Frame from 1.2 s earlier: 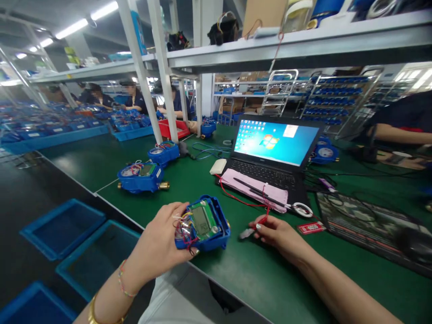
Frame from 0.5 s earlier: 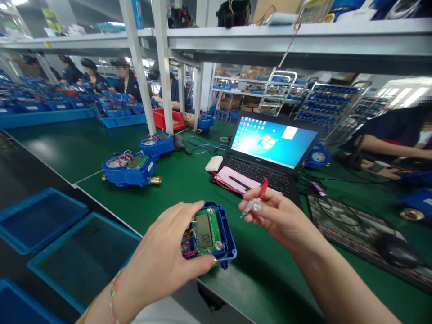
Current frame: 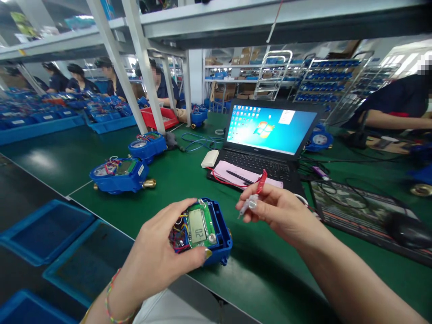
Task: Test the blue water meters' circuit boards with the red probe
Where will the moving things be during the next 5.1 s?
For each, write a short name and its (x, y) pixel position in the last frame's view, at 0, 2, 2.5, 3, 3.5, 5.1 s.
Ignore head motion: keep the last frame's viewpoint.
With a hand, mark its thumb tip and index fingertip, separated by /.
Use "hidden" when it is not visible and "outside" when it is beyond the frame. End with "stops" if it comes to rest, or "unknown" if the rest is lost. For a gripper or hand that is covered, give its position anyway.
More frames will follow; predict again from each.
open blue water meter: (199, 232) (198, 237) stops
red wired test probe: (252, 198) (245, 242) stops
left hand: (201, 243)/(196, 203) (197, 259)/(209, 262) unknown
right hand: (247, 203)/(243, 200) (304, 195)/(298, 199) (366, 186)/(359, 190) unknown

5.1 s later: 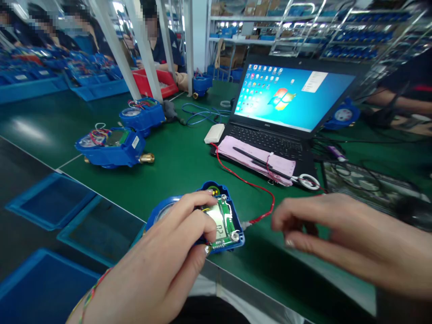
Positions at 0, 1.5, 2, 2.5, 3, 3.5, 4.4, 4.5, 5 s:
red wired test probe: (251, 222) (283, 200) (293, 200) (306, 200) (248, 218) (235, 236) (233, 233) stops
right hand: (279, 229)/(272, 232) (305, 213)/(305, 212) unknown

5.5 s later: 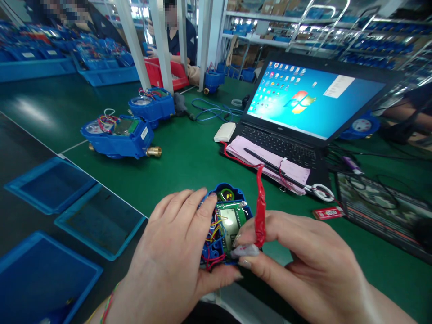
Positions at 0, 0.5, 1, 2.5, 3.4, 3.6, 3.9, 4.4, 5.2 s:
red wired test probe: (255, 247) (251, 249) (251, 250) (257, 241) (254, 246) (251, 246) (250, 247) (248, 235) (249, 234)
left hand: (239, 270)/(216, 204) (244, 275)/(217, 204) (243, 278)/(216, 205) (247, 279)/(214, 202) (238, 271)/(215, 200) (235, 267)/(214, 201) (236, 265)/(216, 202) (236, 270)/(217, 201) (236, 270)/(216, 202)
right hand: (240, 249)/(239, 255) (240, 249)/(239, 257) (239, 253)/(239, 256) (240, 246)/(244, 247) (240, 250)/(240, 256) (237, 250)/(237, 257) (240, 245)/(242, 260) (239, 242)/(242, 249) (237, 239)/(240, 246)

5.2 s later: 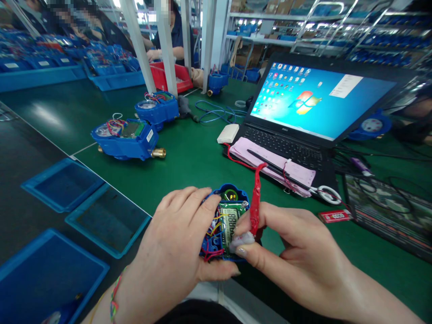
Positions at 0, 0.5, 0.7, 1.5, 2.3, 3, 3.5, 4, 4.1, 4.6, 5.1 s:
open blue water meter: (220, 223) (221, 223) (221, 223) (219, 222) (220, 224) (217, 222) (224, 228) (235, 236) (230, 240) (216, 225) (213, 223)
red wired test probe: (250, 234) (252, 241) (250, 243) (245, 232) (248, 242) (259, 220) (281, 211) (307, 199) (294, 203) (257, 238) (252, 238)
left hand: (239, 270)/(219, 203) (238, 264)/(220, 202) (238, 269)/(220, 203) (238, 263)/(219, 201) (238, 273)/(219, 205) (233, 280)/(219, 194) unknown
right hand: (239, 239)/(242, 246) (243, 243)/(241, 248) (241, 243)/(241, 250) (238, 238)/(244, 250) (238, 248)/(242, 257) (248, 234)/(252, 230) unknown

